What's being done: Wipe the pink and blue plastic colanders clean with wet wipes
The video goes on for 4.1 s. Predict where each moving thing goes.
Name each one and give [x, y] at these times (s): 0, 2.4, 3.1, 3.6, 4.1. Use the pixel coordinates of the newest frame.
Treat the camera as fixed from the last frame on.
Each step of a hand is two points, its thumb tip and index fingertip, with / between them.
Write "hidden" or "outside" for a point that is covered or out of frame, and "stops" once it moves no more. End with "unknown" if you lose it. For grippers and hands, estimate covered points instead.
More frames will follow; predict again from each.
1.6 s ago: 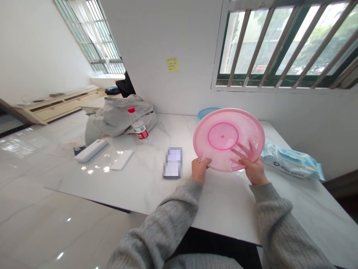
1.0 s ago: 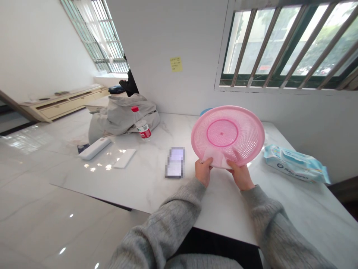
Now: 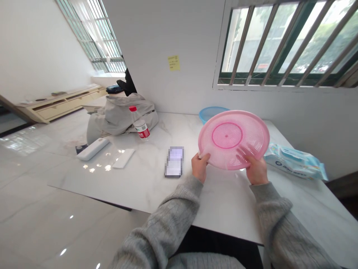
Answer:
pink plastic colander: [233, 140] [223, 152] [235, 149] [236, 160] [236, 173]
white wet wipe: [206, 152] [201, 162] [220, 170] [214, 154] [207, 143]
left hand: [211, 154]/[208, 152] [210, 147]/[214, 144] [224, 161]/[224, 150] [215, 155]/[217, 148] [205, 148]/[212, 145]
right hand: [242, 155]/[246, 146] [233, 156]/[236, 151] [235, 154]/[235, 153] unknown

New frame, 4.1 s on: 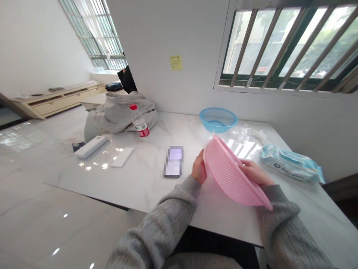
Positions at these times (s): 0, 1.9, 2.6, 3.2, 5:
pink plastic colander: [235, 174] [260, 139] [243, 132] [212, 147] [181, 125]
blue plastic colander: [218, 120] [218, 120] [218, 120] [218, 120] [246, 130]
white wet wipe: [208, 144] [212, 160] [212, 166] [233, 182] [209, 154]
left hand: [206, 149]/[213, 146] [216, 157]/[214, 154] [209, 152]/[215, 155] [230, 176]/[236, 170] [213, 158]/[216, 147]
right hand: [236, 164]/[234, 164] [268, 151]/[264, 158] [253, 152]/[250, 154] [231, 154]/[233, 158] [262, 151]/[292, 139]

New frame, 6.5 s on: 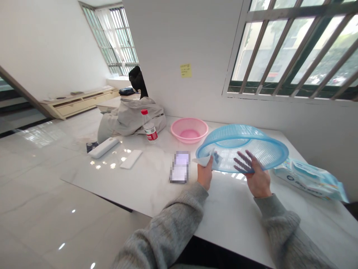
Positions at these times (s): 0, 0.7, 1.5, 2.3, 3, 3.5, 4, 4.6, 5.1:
blue plastic colander: [241, 149] [242, 152] [245, 146] [296, 147] [282, 142] [273, 139] [267, 134] [252, 135] [223, 142]
white wet wipe: [205, 159] [205, 161] [218, 166] [220, 162] [228, 167] [221, 161] [218, 160] [217, 159] [229, 164]
left hand: [214, 156]/[213, 153] [214, 158]/[213, 157] [228, 167]/[225, 161] [228, 168]/[227, 163] [228, 166]/[229, 163] [222, 162]/[220, 157] [227, 167]/[223, 158] [218, 160]/[220, 160] [217, 167]/[227, 154]
right hand: [253, 157]/[246, 151] [259, 156]/[258, 149] [243, 162]/[239, 155] [254, 161]/[254, 156] unknown

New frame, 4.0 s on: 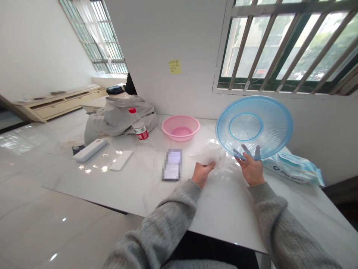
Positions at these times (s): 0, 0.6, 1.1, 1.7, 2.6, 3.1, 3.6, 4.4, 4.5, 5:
blue plastic colander: [253, 128] [239, 130] [209, 137] [218, 142] [229, 141] [222, 144] [232, 160] [229, 156] [228, 156] [215, 141]
white wet wipe: [209, 155] [209, 155] [220, 159] [225, 168] [228, 171] [203, 160] [206, 160] [203, 159] stops
left hand: [218, 162]/[214, 153] [209, 156]/[212, 155] [209, 163]/[218, 150] [227, 175]/[234, 167] [225, 170]/[229, 173] [201, 151]/[207, 148] [202, 152]/[209, 154] [201, 152]/[206, 151] [200, 152]/[205, 151] [203, 151]/[206, 147]
right hand: [242, 153]/[258, 144] [235, 155]/[253, 142] [213, 167]/[224, 151] [233, 160]/[228, 151] [230, 158]/[226, 151] [239, 154]/[239, 150] unknown

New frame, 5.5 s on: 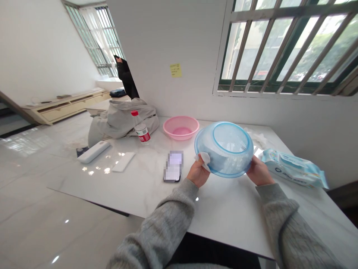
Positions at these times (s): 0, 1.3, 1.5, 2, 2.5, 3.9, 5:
blue plastic colander: [224, 149] [218, 150] [217, 147] [223, 141] [217, 143] [225, 150] [230, 149]
white wet wipe: [205, 160] [209, 166] [204, 172] [209, 160] [208, 158] [200, 160] [201, 161]
left hand: [203, 153]/[205, 154] [202, 154]/[208, 150] [201, 154]/[213, 154] [202, 155]/[211, 149] [213, 161]/[211, 156] [199, 152]/[203, 161] [203, 153]/[205, 161]
right hand: [247, 153]/[244, 151] [243, 155]/[239, 151] [241, 155]/[239, 152] [243, 154]/[243, 151] [239, 154]/[235, 153] [252, 152]/[248, 150] [258, 152]/[257, 159]

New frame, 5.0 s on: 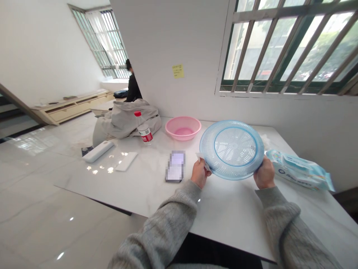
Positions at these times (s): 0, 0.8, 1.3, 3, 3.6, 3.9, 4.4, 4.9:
blue plastic colander: [232, 149] [223, 145] [228, 146] [230, 158] [242, 152] [242, 152] [241, 153] [238, 154]
white wet wipe: [203, 161] [206, 166] [207, 164] hidden [213, 166] [213, 166] [214, 168] [217, 170]
left hand: [205, 154]/[206, 161] [213, 165]/[207, 163] [211, 166]/[207, 163] unknown
right hand: [261, 153]/[259, 160] [240, 162]/[241, 152] [251, 160]/[252, 145] [255, 156]/[255, 150] [265, 157]/[265, 154] [265, 158]/[265, 157] [265, 156]/[262, 154] [262, 156]/[260, 154]

